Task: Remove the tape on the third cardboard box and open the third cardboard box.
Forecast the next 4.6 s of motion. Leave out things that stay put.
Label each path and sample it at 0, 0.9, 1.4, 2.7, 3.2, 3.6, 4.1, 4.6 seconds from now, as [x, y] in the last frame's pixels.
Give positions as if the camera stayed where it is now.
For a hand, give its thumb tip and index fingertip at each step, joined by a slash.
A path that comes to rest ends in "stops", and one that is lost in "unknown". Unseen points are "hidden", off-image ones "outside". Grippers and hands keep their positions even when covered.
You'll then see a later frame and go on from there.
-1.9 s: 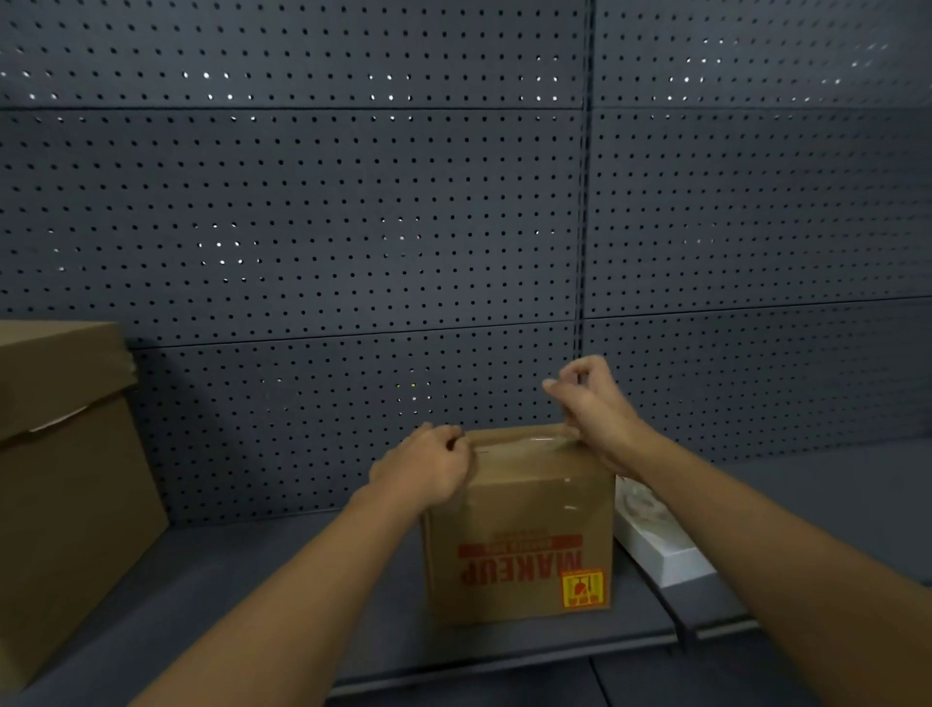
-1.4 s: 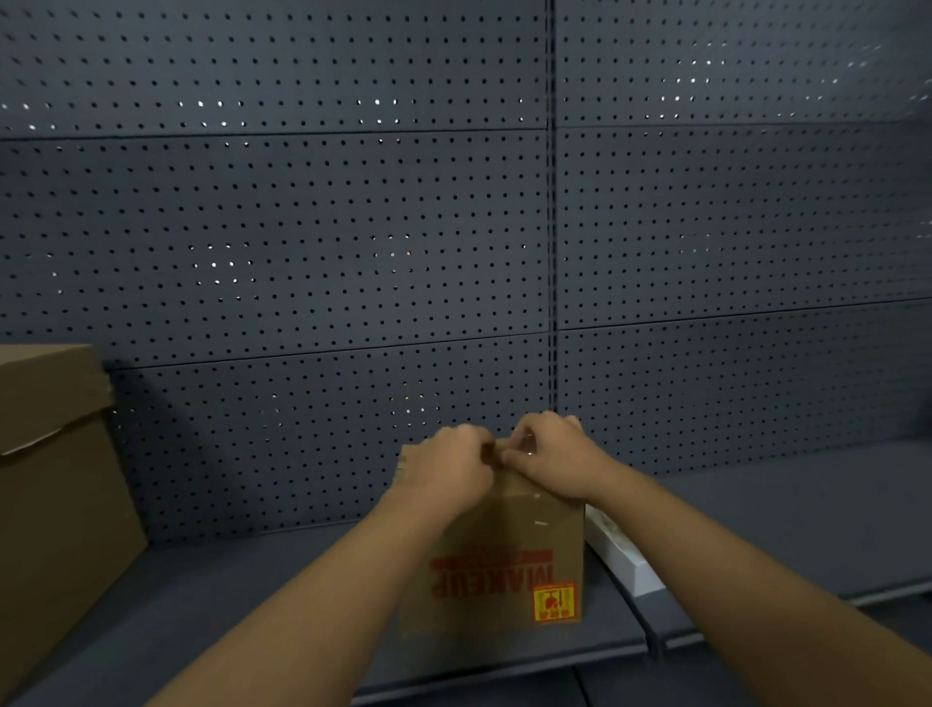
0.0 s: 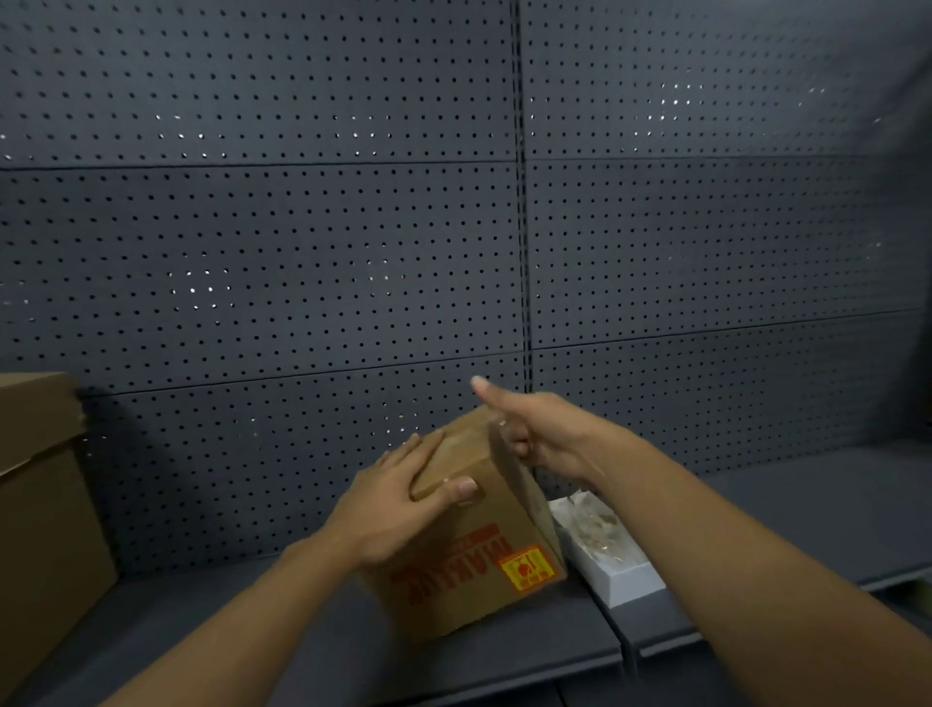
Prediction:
brown cardboard box with red MAKEUP print: [466, 536] [442, 572] [440, 576] [457, 560] stops
strip of clear packing tape: [504, 427] hidden hidden hidden [459, 400] [477, 405] [461, 411] [536, 393]
left hand: [470, 479]/[442, 427] [367, 460]/[391, 445] [368, 448]/[374, 423] [379, 455]/[379, 458] [455, 421]/[446, 407] [462, 416]/[462, 414] [446, 419]/[443, 426] [480, 435]/[474, 431]
right hand: [474, 385]/[485, 422] [373, 469]/[375, 461] [379, 442]/[387, 437] [418, 446]/[426, 450] [466, 399]/[465, 381] [483, 399]/[487, 384] [521, 384]/[519, 372] [533, 407]/[538, 375]

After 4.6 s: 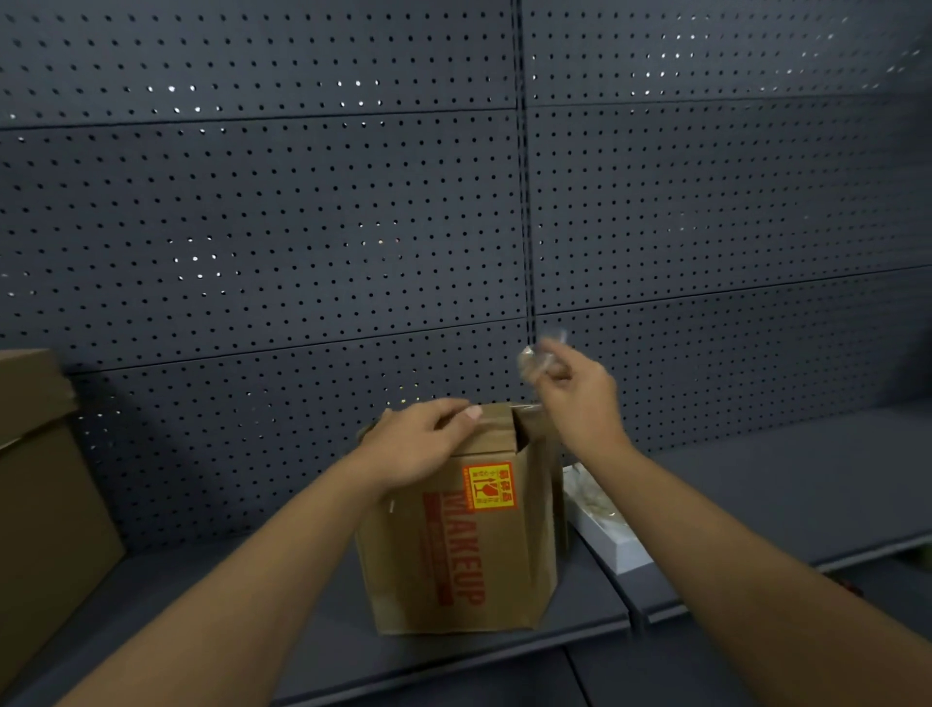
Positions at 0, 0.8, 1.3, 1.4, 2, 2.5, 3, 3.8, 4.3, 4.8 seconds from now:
brown cardboard box with red MAKEUP print: [460, 528] [464, 526] [461, 526] [461, 527] [459, 525] [468, 519] [468, 524] [450, 529] [437, 533] [433, 534]
left hand: [480, 404]/[474, 399] [483, 414]/[481, 403] [483, 417]/[480, 403] [481, 416]/[480, 404] [372, 427]/[365, 426] [386, 416]/[388, 455] [384, 405]/[371, 459] [382, 409]/[348, 446] [372, 412]/[349, 405] [437, 537]/[443, 408]
right hand: [536, 373]/[541, 340] [612, 491]/[592, 485] [608, 469]/[606, 463] [599, 444]/[593, 448] [461, 415]/[501, 409] [494, 401]/[505, 414] [479, 397]/[496, 416] [467, 402]/[536, 399] [479, 404]/[522, 398] [501, 364]/[518, 398]

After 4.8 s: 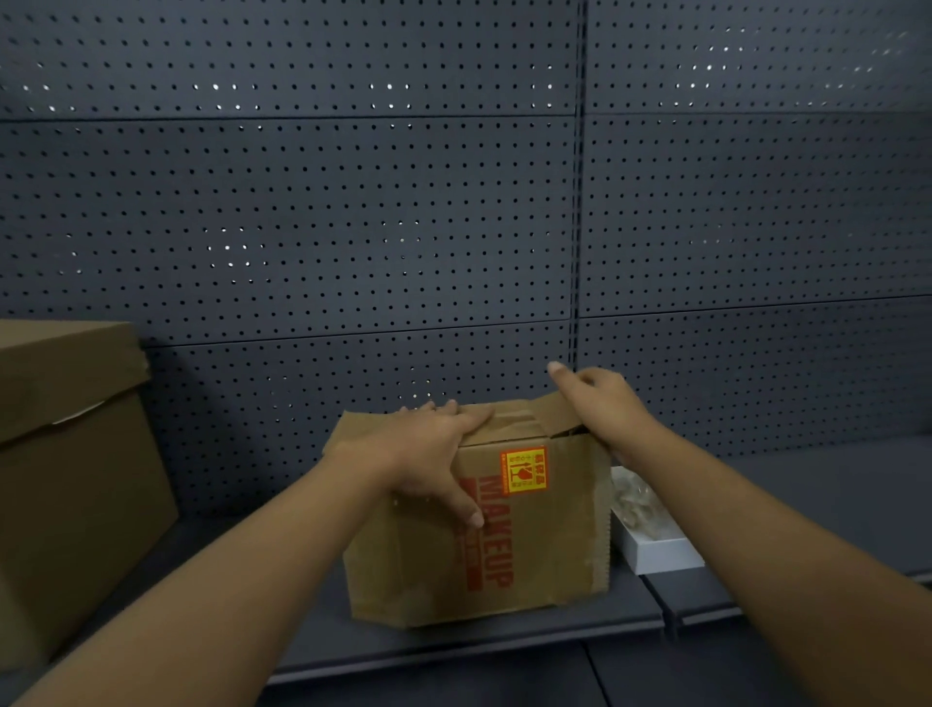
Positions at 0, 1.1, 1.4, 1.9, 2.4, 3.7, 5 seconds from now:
brown cardboard box with red MAKEUP print: [481, 519] [459, 503] [475, 497] [463, 505] [468, 512] [472, 514] [479, 556]
left hand: [486, 521]/[492, 401] [443, 516]/[473, 420] [480, 526]/[499, 443] [361, 444]/[359, 492] [367, 440]/[384, 461] [377, 480]/[384, 474] [389, 501]/[369, 507]
right hand: [552, 362]/[564, 397] [606, 370]/[535, 411] [530, 423]/[545, 417] [529, 457]/[538, 429] [546, 435]/[542, 455] [543, 456]/[543, 465] [532, 497]/[549, 480]

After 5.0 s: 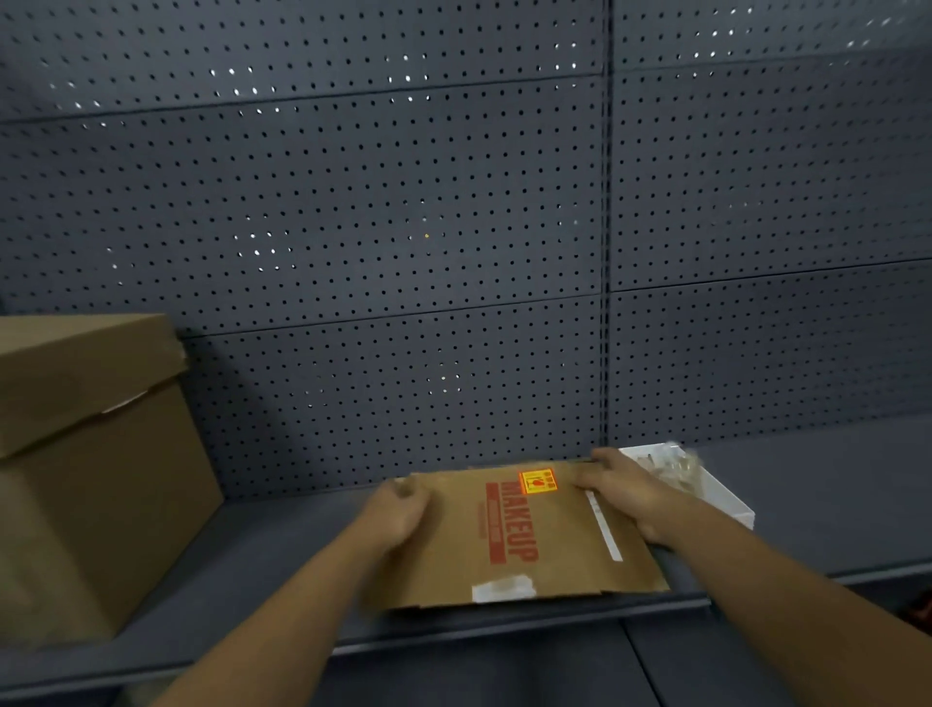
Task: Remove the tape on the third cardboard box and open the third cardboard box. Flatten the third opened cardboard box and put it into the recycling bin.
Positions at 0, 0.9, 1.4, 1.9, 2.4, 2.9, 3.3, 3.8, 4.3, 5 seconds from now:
brown cardboard box with red MAKEUP print: [515, 535] [514, 563] [509, 588] [489, 624] [506, 603] [489, 577] [533, 555] [868, 681] outside outside
left hand: [424, 482]/[403, 489] [458, 531]/[458, 514] [537, 702]/[544, 561] [435, 693]/[513, 618] [388, 613]/[417, 546] [392, 508]/[372, 516] [442, 484]/[397, 464] [672, 494]/[592, 440] outside outside
right hand: [568, 475]/[585, 458] [566, 518]/[564, 499] [573, 541]/[584, 528] [559, 520]/[574, 513] [574, 513]/[591, 524] [574, 486]/[573, 501] [633, 466]/[619, 485] outside outside unknown

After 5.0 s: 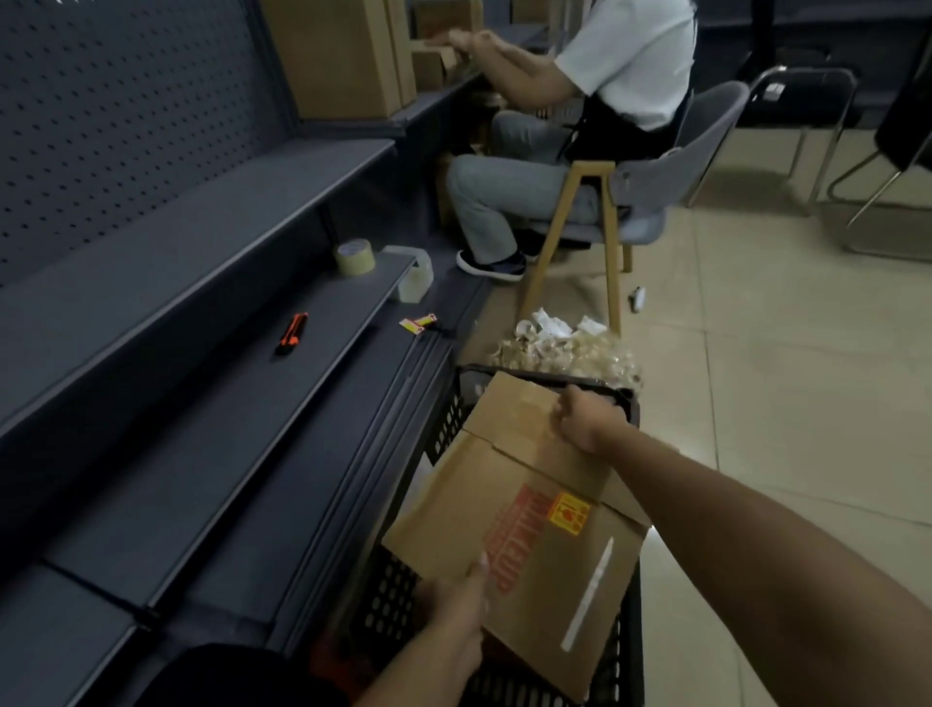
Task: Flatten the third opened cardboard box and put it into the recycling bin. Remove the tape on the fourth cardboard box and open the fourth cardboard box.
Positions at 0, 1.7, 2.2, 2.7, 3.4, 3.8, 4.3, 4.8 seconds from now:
brown cardboard box with red MAKEUP print: [524, 525] hidden [507, 557] [503, 561] [475, 568] hidden hidden hidden

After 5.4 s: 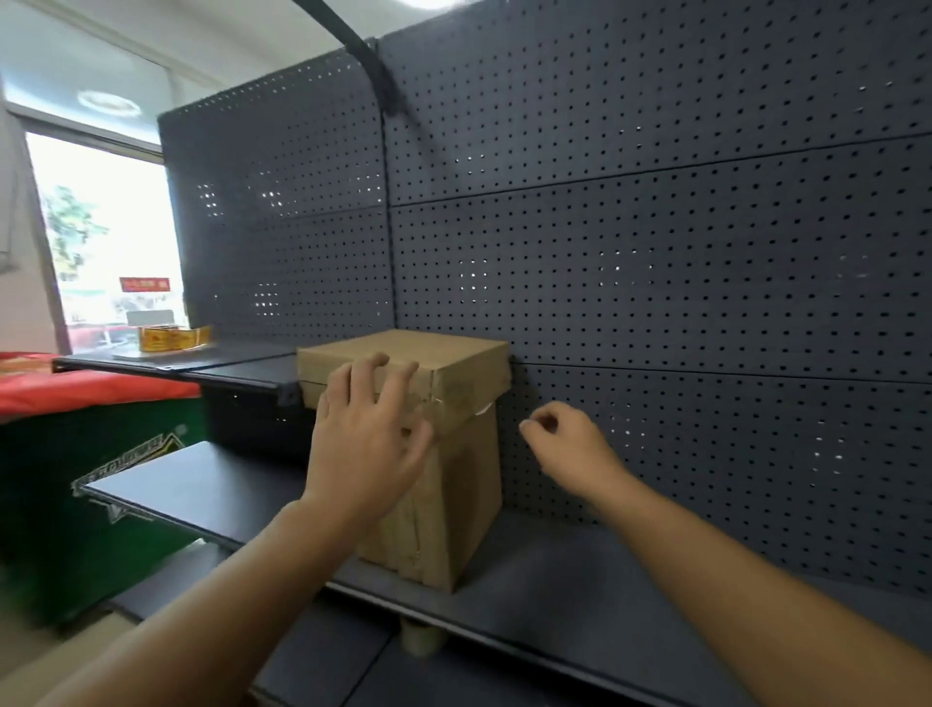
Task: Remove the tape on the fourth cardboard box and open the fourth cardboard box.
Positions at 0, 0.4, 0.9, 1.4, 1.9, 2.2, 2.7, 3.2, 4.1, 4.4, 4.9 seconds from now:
flat brown cardboard box with white shipping label: [408, 373] [415, 377] [424, 373] [517, 379] [708, 461] [781, 543] [789, 602] [796, 605] [839, 529] [816, 546] [816, 550]
left hand: [417, 420]/[405, 372] [354, 346]/[348, 342] [340, 338]/[325, 353] [431, 340]/[412, 357] [598, 407]/[593, 415] [667, 495]/[658, 496] [680, 567]/[672, 557] [680, 569]/[673, 559] [714, 424]/[707, 443] [712, 430]/[706, 451] [715, 418]/[697, 436]
right hand: [524, 416]/[526, 426] [468, 341]/[474, 375] [465, 353]/[475, 371] [610, 347]/[574, 365] [814, 448]/[796, 465] [867, 523]/[852, 544] [867, 582]/[870, 602] [874, 580]/[914, 618] outside [899, 431]/[904, 463] [874, 424]/[834, 411]

